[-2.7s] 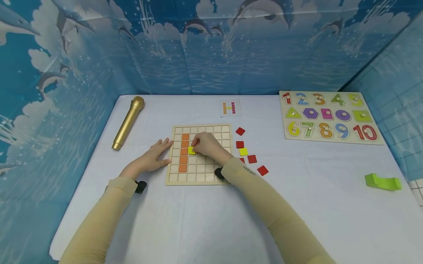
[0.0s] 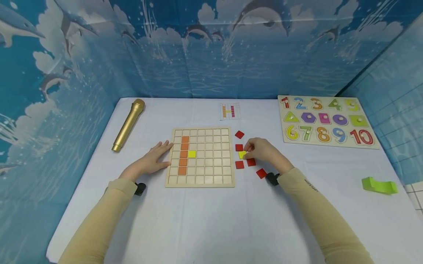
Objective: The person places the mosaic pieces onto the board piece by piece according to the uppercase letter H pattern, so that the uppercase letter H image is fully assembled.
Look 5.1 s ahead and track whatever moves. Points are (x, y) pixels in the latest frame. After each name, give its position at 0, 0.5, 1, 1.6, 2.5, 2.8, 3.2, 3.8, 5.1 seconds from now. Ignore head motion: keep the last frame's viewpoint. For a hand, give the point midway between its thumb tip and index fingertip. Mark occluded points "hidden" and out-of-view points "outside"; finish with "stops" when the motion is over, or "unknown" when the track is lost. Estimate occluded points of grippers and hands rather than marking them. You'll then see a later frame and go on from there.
yellow square tile: (243, 155) (243, 156) (242, 151) (215, 147) (200, 153) stops
right hand: (251, 155) (252, 155) (249, 150) (222, 147) (208, 152) (208, 153) (209, 153) (222, 149) (266, 170)

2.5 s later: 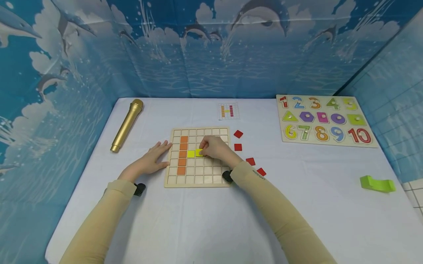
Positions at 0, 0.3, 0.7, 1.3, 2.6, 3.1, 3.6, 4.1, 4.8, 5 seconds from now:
red square tile: (262, 172) (262, 172) (262, 172) (262, 172) (262, 172) (260, 173) (262, 173) (262, 174) (228, 147) (221, 143)
right hand: (207, 152) (207, 153) (208, 153) (221, 149) (265, 169) (265, 172) (267, 173) (268, 174) (236, 147) (229, 142)

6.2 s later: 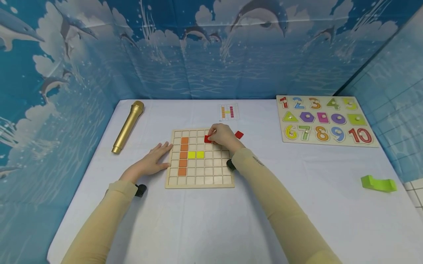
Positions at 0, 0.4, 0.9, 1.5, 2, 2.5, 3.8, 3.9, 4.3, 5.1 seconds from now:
red square tile: (239, 135) (239, 135) (239, 135) (239, 135) (239, 135) (238, 134) (236, 134) (233, 134) (219, 139) (208, 146)
right hand: (215, 138) (216, 138) (216, 139) (239, 130) (248, 128) (247, 131) (244, 134) (242, 134) (227, 138) (215, 145)

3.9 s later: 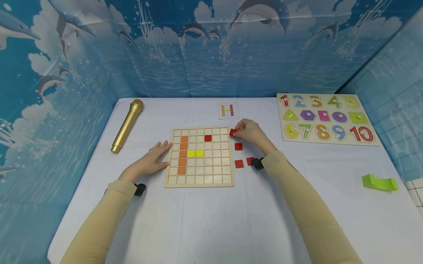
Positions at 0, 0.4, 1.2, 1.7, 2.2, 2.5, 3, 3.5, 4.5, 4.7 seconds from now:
red square tile: (233, 133) (219, 138) (208, 145) stops
right hand: (242, 132) (227, 137) (215, 144) (216, 145) (220, 139) (236, 134) (246, 135) (245, 140) (245, 148) (246, 148)

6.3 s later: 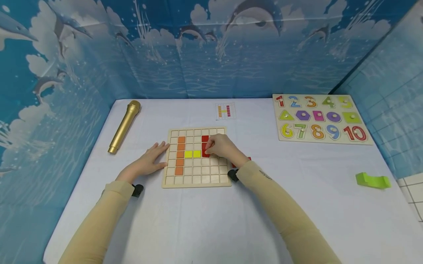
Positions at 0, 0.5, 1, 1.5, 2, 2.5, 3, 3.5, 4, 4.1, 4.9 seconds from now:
red square tile: (249, 158) (249, 158) (249, 158) (249, 158) (249, 158) (247, 161) (247, 161) (247, 161) (247, 161) (246, 161) (212, 158)
right hand: (213, 152) (212, 152) (225, 146) (253, 147) (253, 153) (253, 159) (253, 162) (253, 163) (254, 162) (253, 161) (220, 158)

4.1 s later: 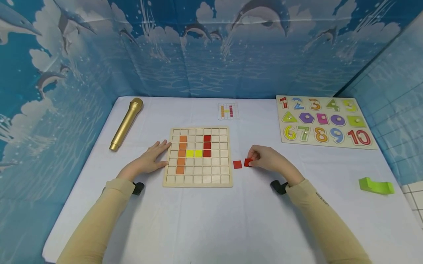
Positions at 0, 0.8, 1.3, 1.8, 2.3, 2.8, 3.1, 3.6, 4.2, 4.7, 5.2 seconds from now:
red square tile: (249, 162) (214, 158) (209, 161) stops
right hand: (255, 162) (222, 158) (216, 160) (215, 160) (219, 159) (241, 153) (246, 155) (247, 158) (246, 165) (247, 165) unknown

